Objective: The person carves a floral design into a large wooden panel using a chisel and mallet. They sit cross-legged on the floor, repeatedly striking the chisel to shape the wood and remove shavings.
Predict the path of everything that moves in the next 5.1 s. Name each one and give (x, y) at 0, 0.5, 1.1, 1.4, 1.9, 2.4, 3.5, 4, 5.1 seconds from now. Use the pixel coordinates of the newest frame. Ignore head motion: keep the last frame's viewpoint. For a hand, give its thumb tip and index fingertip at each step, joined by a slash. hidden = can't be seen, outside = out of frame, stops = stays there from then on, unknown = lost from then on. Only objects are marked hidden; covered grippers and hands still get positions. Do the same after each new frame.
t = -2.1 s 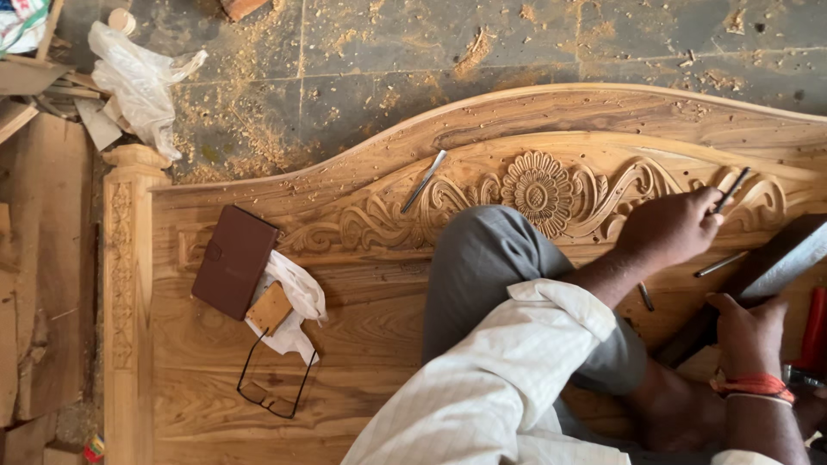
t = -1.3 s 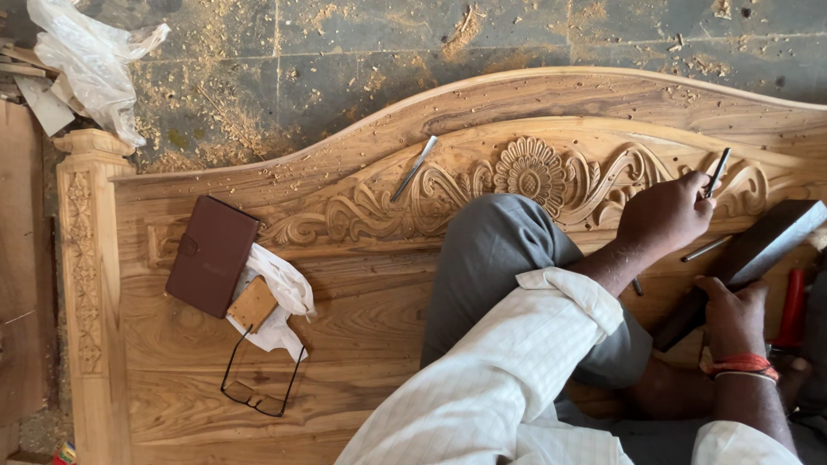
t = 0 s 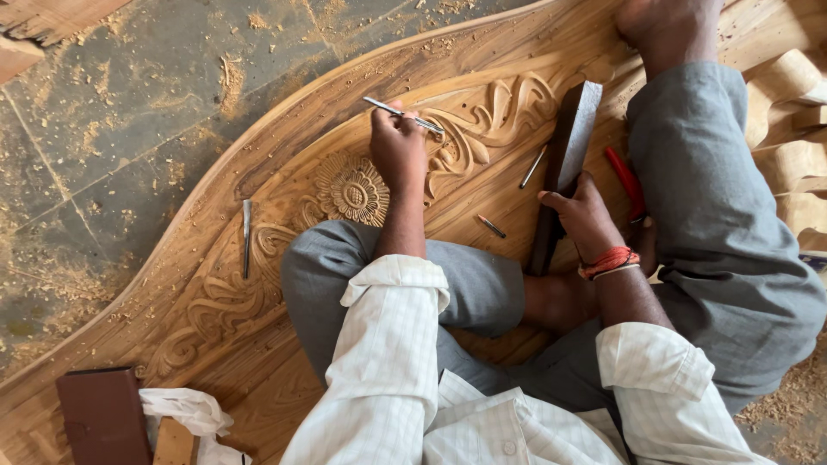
dark wooden mallet bar: (566, 174) (571, 181) (596, 172) (614, 143) (577, 240) (549, 202) (549, 185) (549, 173) (550, 173)
slim steel carving chisel: (403, 115) (415, 129) (448, 158) (482, 223) (481, 203) (475, 169) (475, 164) stops
left hand: (406, 114)/(398, 107) (421, 121)/(412, 122) (451, 144)/(458, 139) (492, 211)/(498, 197) (486, 182)/(480, 179) (485, 176)/(483, 175) (482, 178)/(477, 176) (487, 176)/(482, 174) (488, 173)/(476, 174)
right hand: (541, 196)/(557, 184) (564, 187)/(558, 185) (594, 187)/(586, 166) (594, 200)/(638, 130) (603, 249)/(590, 210) (562, 196)/(544, 173) (560, 181)/(550, 164) (563, 170)/(551, 150) (563, 171)/(544, 150)

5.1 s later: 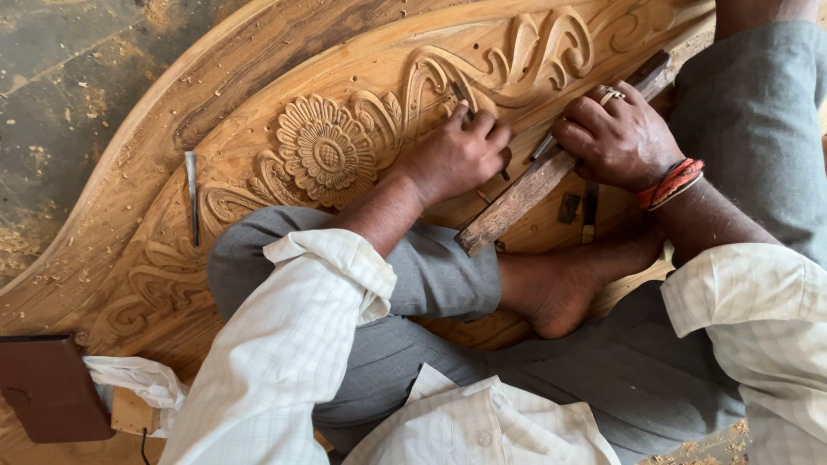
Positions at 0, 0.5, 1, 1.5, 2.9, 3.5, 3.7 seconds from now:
left hand: (488, 143)/(474, 144) (487, 145)/(475, 148) (487, 147)/(480, 145) (486, 147)/(483, 143) (480, 148)/(474, 145) (480, 143)/(477, 142) (485, 121)/(494, 120)

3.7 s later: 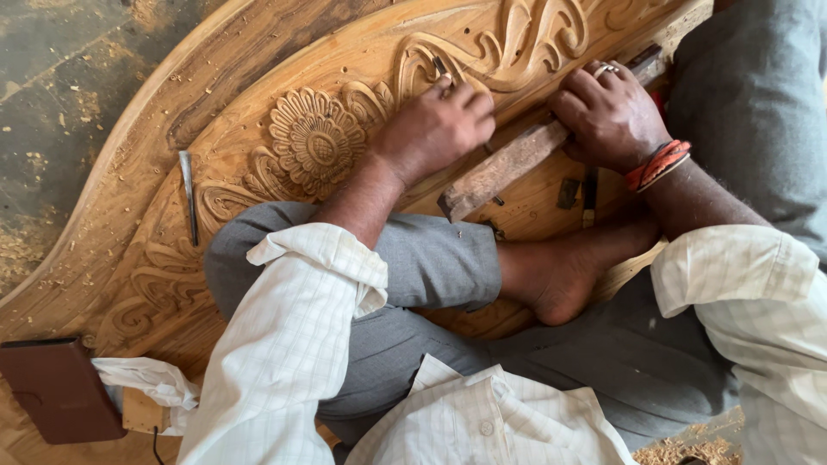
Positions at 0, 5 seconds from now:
slim steel carving chisel: (461, 105) (449, 37)
left hand: (474, 107)/(483, 106) (448, 34)/(439, 23)

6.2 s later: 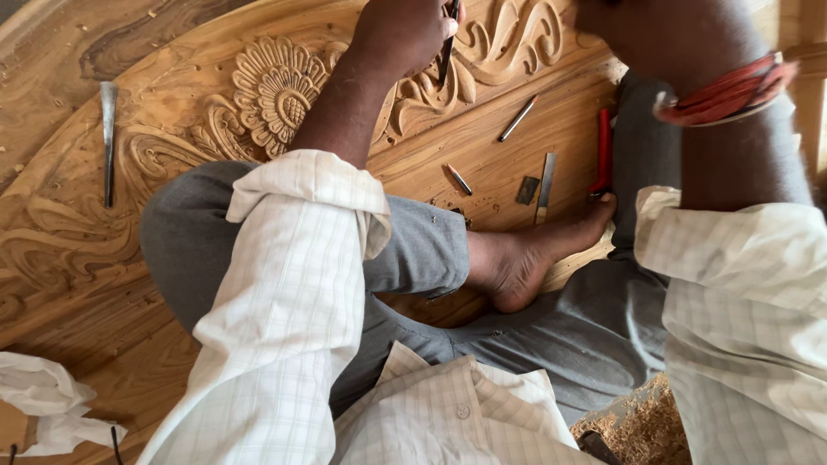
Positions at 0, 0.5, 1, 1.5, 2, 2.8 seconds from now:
dark wooden mallet bar: hidden (614, 10) (605, 33) (598, 61) (580, 95) (590, 123)
slim steel carving chisel: (448, 41) (450, 43) (462, 44) (476, 49) (483, 55) (408, 18)
left hand: (443, 22)/(435, 10) (454, 24)/(459, 14) (471, 37)/(469, 22) (473, 42)/(467, 33) (473, 39)/(461, 33) outside
right hand: (593, 30)/(597, 24) (585, 36)/(610, 15) (576, 73)/(607, 1) (572, 104)/(621, 32) (557, 140)/(602, 87) (564, 153)/(594, 116)

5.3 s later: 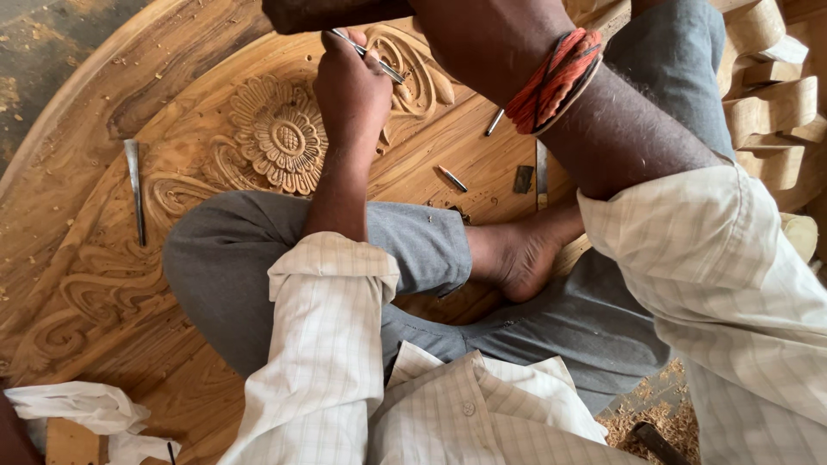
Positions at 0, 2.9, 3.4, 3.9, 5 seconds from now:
dark wooden mallet bar: hidden hidden (533, 16) (565, 63) (548, 100)
slim steel carving chisel: (367, 56) (401, 44) (408, 48) (407, 32) (425, 54)
left hand: (366, 53)/(353, 42) (404, 45)/(400, 29) (400, 52)/(404, 33) (405, 19)/(400, 10) (425, 48)/(429, 27)

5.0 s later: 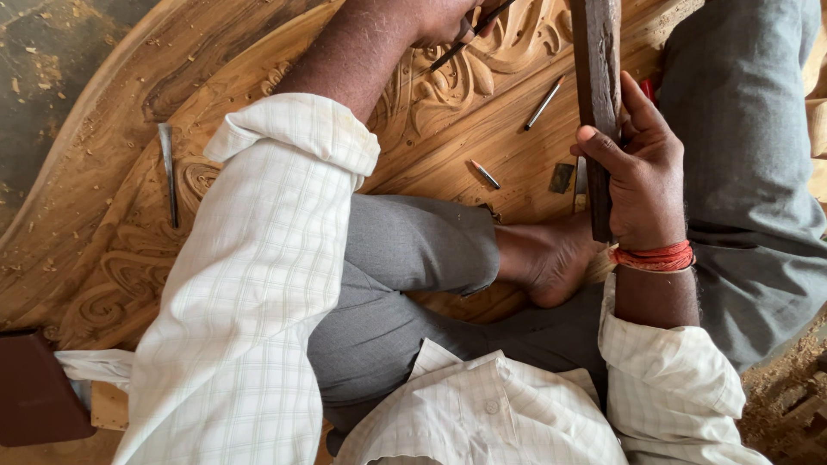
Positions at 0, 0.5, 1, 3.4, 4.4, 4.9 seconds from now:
dark wooden mallet bar: (598, 90) (609, 57) (584, 34) hidden (653, 136) (648, 133)
slim steel carving chisel: (468, 36) (453, 37) (447, 34) (424, 28) (382, 92) (575, 122)
left hand: (468, 30)/(474, 8) (460, 30)/(457, 14) (446, 20)/(448, 11) (423, 25)/(423, 13) (392, 84)/(389, 63) (577, 119)/(571, 120)
right hand: (582, 129)/(616, 72) (574, 95)/(633, 31) (563, 76)/outside unknown

